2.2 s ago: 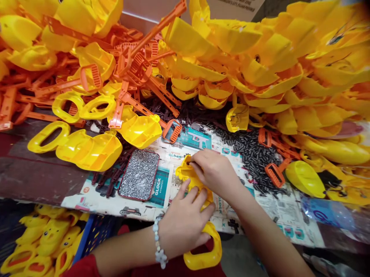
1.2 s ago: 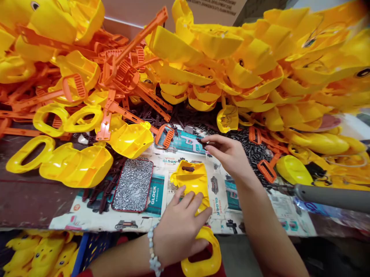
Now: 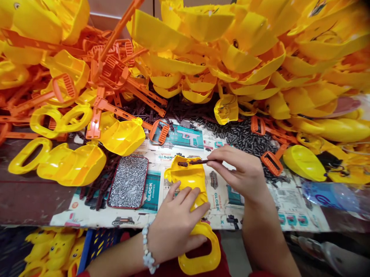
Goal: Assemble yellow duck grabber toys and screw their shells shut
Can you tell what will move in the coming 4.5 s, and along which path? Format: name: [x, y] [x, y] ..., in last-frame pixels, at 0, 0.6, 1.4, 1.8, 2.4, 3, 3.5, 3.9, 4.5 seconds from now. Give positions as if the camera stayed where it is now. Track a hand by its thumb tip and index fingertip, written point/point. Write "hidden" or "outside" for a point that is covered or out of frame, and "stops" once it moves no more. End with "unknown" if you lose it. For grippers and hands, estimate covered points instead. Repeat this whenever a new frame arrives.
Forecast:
orange trigger lever: hidden hidden hidden hidden hidden [135, 96] [195, 220] [208, 203] [202, 208]
small dark brown plastic link: [198, 162] [195, 163] [189, 166] [197, 166] stops
left hand: [208, 238]/[210, 207] [208, 239]/[209, 206] [210, 238]/[212, 207] [207, 231]/[210, 208] [180, 206]/[182, 192] [102, 84]/[110, 92] [171, 194]/[182, 188] [182, 177]/[194, 158] [181, 182]/[193, 158]
right hand: [209, 161]/[207, 163] [198, 163]/[198, 168] [185, 164]/[181, 167] [200, 167]/[198, 165] [202, 169]/[197, 160] [213, 162]/[209, 151] [213, 239]/[194, 221] [211, 210]/[199, 186] [205, 214]/[196, 188]

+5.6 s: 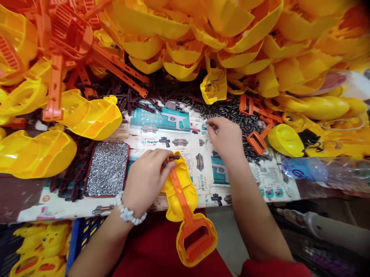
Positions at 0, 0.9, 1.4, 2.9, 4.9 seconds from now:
yellow duck shell half with loop handle: [184, 200] [171, 198] [169, 202] [166, 198] [138, 158]
orange trigger lever: [187, 212] [176, 211] [176, 215] [173, 205] [145, 167]
small dark brown plastic link: [174, 158] [173, 158] [174, 161] [168, 168] hidden
small black metal spring: [210, 125] [189, 163] [169, 185] hidden hidden
left hand: [172, 161]/[173, 157] [168, 163]/[168, 159] [168, 164]/[168, 159] [156, 182]/[161, 171] [115, 186]/[125, 171]
right hand: [210, 128]/[205, 127] [186, 159]/[186, 158] [172, 184]/[172, 187] [172, 179]/[164, 176] unknown

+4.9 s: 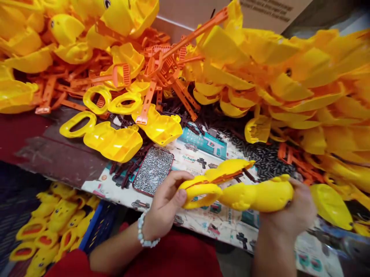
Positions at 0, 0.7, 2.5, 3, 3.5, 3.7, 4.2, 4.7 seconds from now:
yellow duck shell half with loop handle: [219, 174] [227, 176] [191, 250] [188, 235] [223, 200] [223, 196] [228, 184] [225, 187]
matching yellow duck shell half with screw holes: hidden [241, 199] [168, 212] [169, 201] [224, 215] [223, 213] [228, 201] [225, 201]
orange trigger lever: [215, 182] [221, 190] hidden hidden hidden hidden [266, 212] [272, 211]
left hand: [186, 189]/[194, 179] [198, 201]/[206, 194] unknown

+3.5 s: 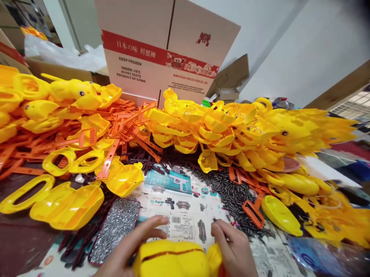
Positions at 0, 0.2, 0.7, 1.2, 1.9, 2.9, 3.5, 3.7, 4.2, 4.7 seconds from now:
yellow duck shell half with loop handle: [182, 245] [185, 241] [190, 225] [184, 228] [185, 233] [183, 234] [190, 207] [165, 206] [172, 208] [177, 220]
matching yellow duck shell half with screw holes: [184, 265] [186, 263] [192, 246] [185, 246] [184, 258] [183, 257] [190, 226] [161, 217] [171, 218] [175, 240]
orange trigger lever: hidden hidden [223, 246] [221, 243] hidden hidden [236, 211] [179, 165] [182, 164] hidden
left hand: [159, 269]/[159, 229] outside/[162, 227] [170, 259]/[160, 217] [161, 228]/[162, 210] outside/[161, 212] [176, 264]/[169, 228] [135, 217]/[150, 209] [132, 215]/[153, 209] [148, 259]/[158, 217] [150, 270]/[151, 223]
right hand: [211, 226]/[215, 244] [228, 217]/[219, 225] [239, 227]/[230, 226] [160, 263]/[166, 222] [181, 248]/[183, 225] [192, 240]/[183, 229] outside [170, 264]/[169, 269] [193, 239]/[187, 224] [238, 240]/[255, 224]

